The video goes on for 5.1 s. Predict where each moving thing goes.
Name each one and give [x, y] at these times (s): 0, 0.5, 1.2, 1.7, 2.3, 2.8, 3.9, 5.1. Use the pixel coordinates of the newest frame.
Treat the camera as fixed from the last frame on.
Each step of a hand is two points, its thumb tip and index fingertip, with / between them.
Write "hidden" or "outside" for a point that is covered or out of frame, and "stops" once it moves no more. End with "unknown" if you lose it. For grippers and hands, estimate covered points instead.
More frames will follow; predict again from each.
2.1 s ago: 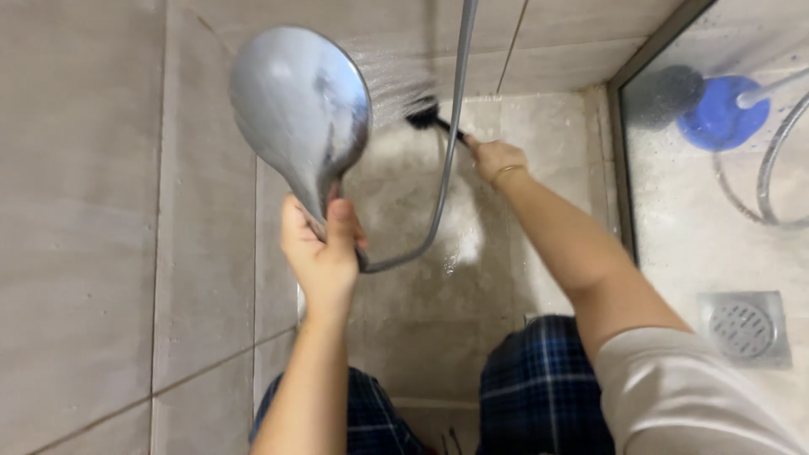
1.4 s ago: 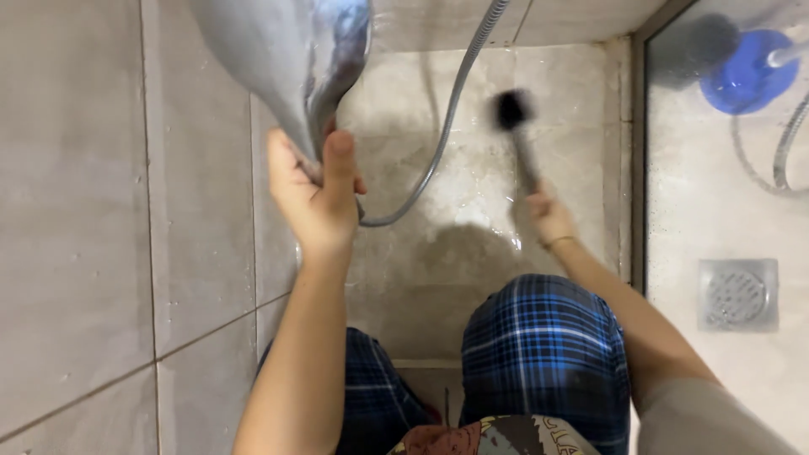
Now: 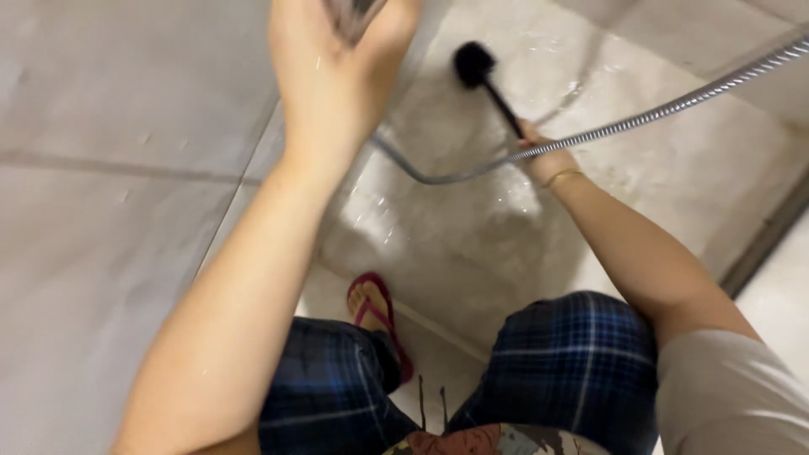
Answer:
chrome handheld shower head: [354, 15] [304, 140] [433, 172] [584, 180] [622, 185] [644, 236] [712, 285] hidden
black toilet brush: [494, 96] [369, 248] [371, 247] [560, 322] [542, 294] [582, 278] [614, 335] hidden
left hand: outside [327, 142]/[318, 133] [456, 170]/[437, 160] [614, 187]/[594, 170] [641, 198]/[610, 197] [587, 263]/[589, 245] [679, 346]/[646, 304] unknown
right hand: [523, 141]/[522, 130] [416, 243]/[400, 235] [415, 290]/[414, 277] [531, 374]/[547, 366] [535, 343]/[539, 336] [569, 297]/[564, 293] [579, 369]/[624, 317] outside

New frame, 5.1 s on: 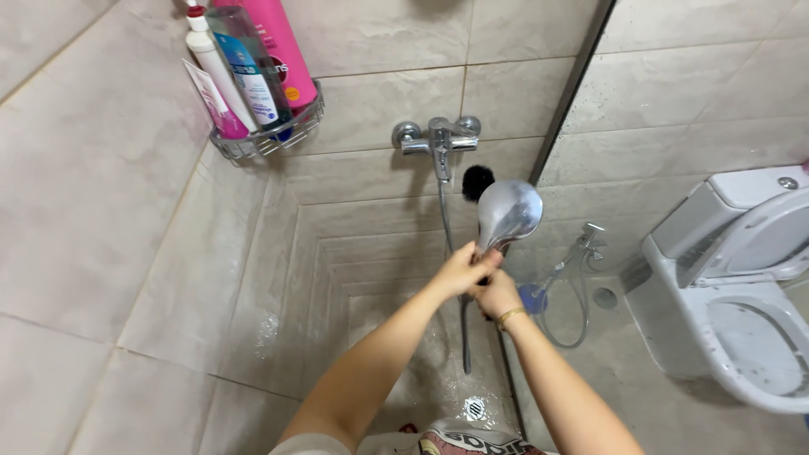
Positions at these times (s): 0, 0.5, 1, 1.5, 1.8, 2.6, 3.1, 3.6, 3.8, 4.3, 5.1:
chrome handheld shower head: [506, 219] [457, 107] [398, 86] [437, 78] [436, 76] [383, 157] [353, 214] [504, 136] [572, 89] outside outside
black toilet brush: [480, 196] [567, 239] [464, 122] [534, 117] [508, 118] [474, 101] [529, 140] [574, 121] [584, 156] [626, 70] [726, 137]
left hand: [488, 253]/[483, 258] [460, 159]/[445, 139] [403, 145]/[389, 133] [438, 138]/[428, 112] [437, 136]/[427, 122] [393, 203]/[381, 193] [367, 252]/[352, 235] [502, 185]/[492, 165] [559, 146]/[542, 134] [593, 59]/[573, 57] outside
right hand: [465, 286]/[473, 280] [555, 294]/[568, 275] [506, 159]/[498, 137] [587, 162]/[581, 139] [556, 156]/[549, 136] [525, 138]/[517, 119] [554, 189]/[558, 168] [563, 178]/[574, 158] [577, 196]/[589, 182] [632, 126]/[638, 95] outside/[770, 134]

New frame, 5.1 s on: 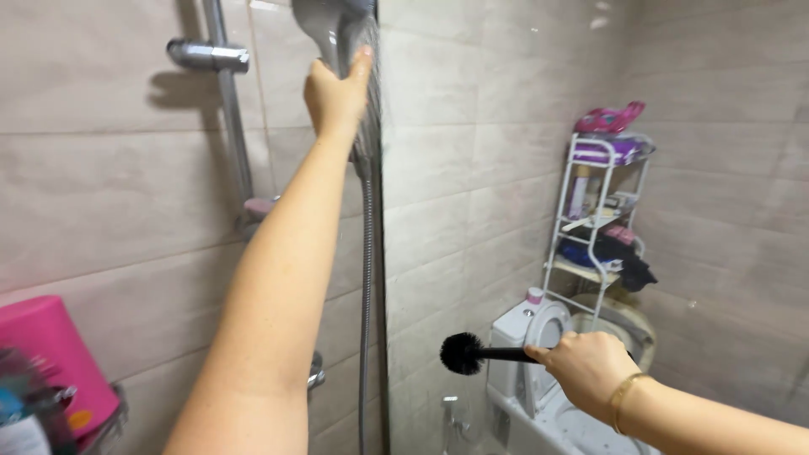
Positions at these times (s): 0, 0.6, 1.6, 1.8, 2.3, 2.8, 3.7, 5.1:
chrome handheld shower head: [339, 32] [338, 64] [421, 186] [432, 246] [497, 355] [461, 368] outside outside
black toilet brush: [503, 354] [512, 321] [549, 430] [560, 451] outside outside outside [403, 429]
left hand: [369, 49]/[344, 74] outside/[315, 5] [435, 118]/[431, 136] [456, 182]/[450, 203] [533, 292]/[518, 319] [473, 308]/[463, 329] outside outside
right hand: [576, 369]/[530, 345] [614, 337]/[550, 310] outside/[587, 425] outside/[603, 451] outside outside outside outside

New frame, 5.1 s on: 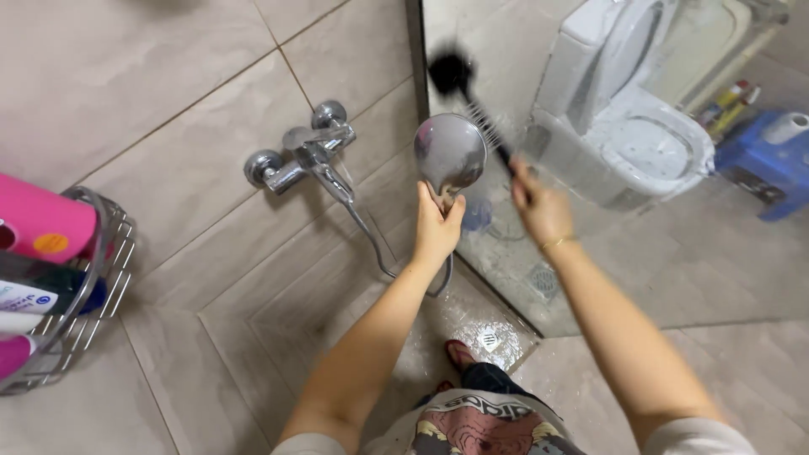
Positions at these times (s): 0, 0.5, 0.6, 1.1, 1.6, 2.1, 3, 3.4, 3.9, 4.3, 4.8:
chrome handheld shower head: [449, 161] [441, 145] [433, 161] [419, 164] [385, 171] [386, 171] [398, 169] [417, 168] [420, 169] [406, 173] [297, 125]
black toilet brush: [480, 120] [485, 153] [486, 156] [470, 106] [456, 40] [449, 168] [479, 75] [451, 74] [458, 61] [486, 142] [451, 110]
left hand: [463, 197]/[440, 187] [453, 180]/[431, 157] [449, 188]/[426, 163] [442, 189]/[417, 170] [413, 192]/[384, 174] [408, 189]/[381, 177] [413, 189]/[391, 183] [425, 189]/[403, 187] [425, 194]/[403, 189] [417, 199]/[392, 197] [331, 159]/[293, 165]
right hand: [513, 192]/[512, 171] [505, 181]/[504, 163] [507, 182]/[506, 165] [499, 156]/[497, 137] [482, 120]/[479, 100] [455, 182]/[448, 197] [480, 36]/[467, 58] outside/[466, 19] outside/[478, 8] [505, 108]/[499, 117] [496, 174]/[494, 137]

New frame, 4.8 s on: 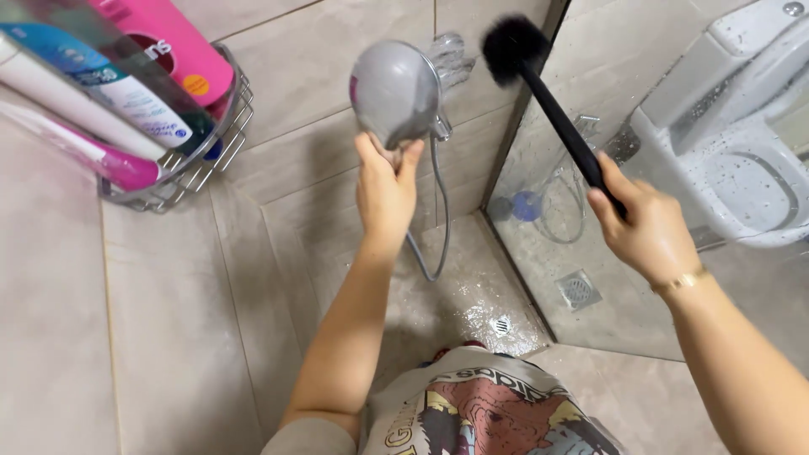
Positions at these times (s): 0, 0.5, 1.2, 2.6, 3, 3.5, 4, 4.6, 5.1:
chrome handheld shower head: [394, 101] [362, 119] [323, 166] [284, 220] [190, 317] [178, 450] [201, 423] [202, 419] [162, 421]
black toilet brush: [556, 116] [454, 113] [496, 193] [425, 238] [339, 290] [179, 342] [183, 344] [179, 306] [135, 329]
left hand: [421, 143]/[380, 140] [387, 160]/[349, 156] [354, 198]/[325, 198] [322, 249]/[301, 250] [232, 325]/[210, 333] [231, 439]/outside [247, 431]/[222, 438] [246, 431]/[227, 443] [214, 432]/outside
right hand: [588, 193]/[596, 154] [505, 186]/[501, 150] [532, 249]/[531, 218] [448, 269]/[446, 273] [378, 317]/[367, 302] [247, 384]/[236, 358] [264, 383]/[254, 364] [231, 348]/[218, 320] [243, 375]/[226, 340]

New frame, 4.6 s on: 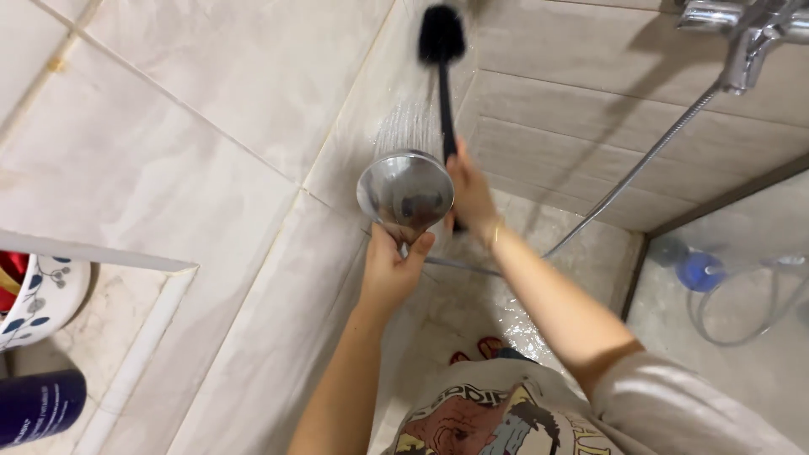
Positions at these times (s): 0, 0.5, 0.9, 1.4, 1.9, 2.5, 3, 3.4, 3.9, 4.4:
chrome handheld shower head: [406, 200] [398, 177] [394, 127] [372, 80] [387, 95] [360, 110] [417, 127] [383, 208] [325, 260] [351, 283]
black toilet brush: [446, 104] [409, 96] [443, 125] [443, 119] [457, 152] [436, 45] [391, 72] [390, 127] [365, 180] [414, 144]
left hand: [429, 234]/[406, 231] [422, 215]/[395, 215] [423, 179]/[396, 171] [414, 128]/[388, 115] [424, 141]/[396, 133] [400, 158]/[384, 150] [431, 182]/[408, 182] [403, 251]/[351, 222] [350, 298]/[332, 307] [380, 325]/[367, 334]
right hand: [453, 168]/[457, 139] [446, 196]/[449, 160] [458, 196]/[460, 163] [454, 201]/[458, 170] [477, 194]/[485, 168] [454, 137]/[456, 135] [436, 193]/[435, 175] [412, 232]/[411, 215] [385, 251]/[388, 242] [424, 216]/[427, 216]

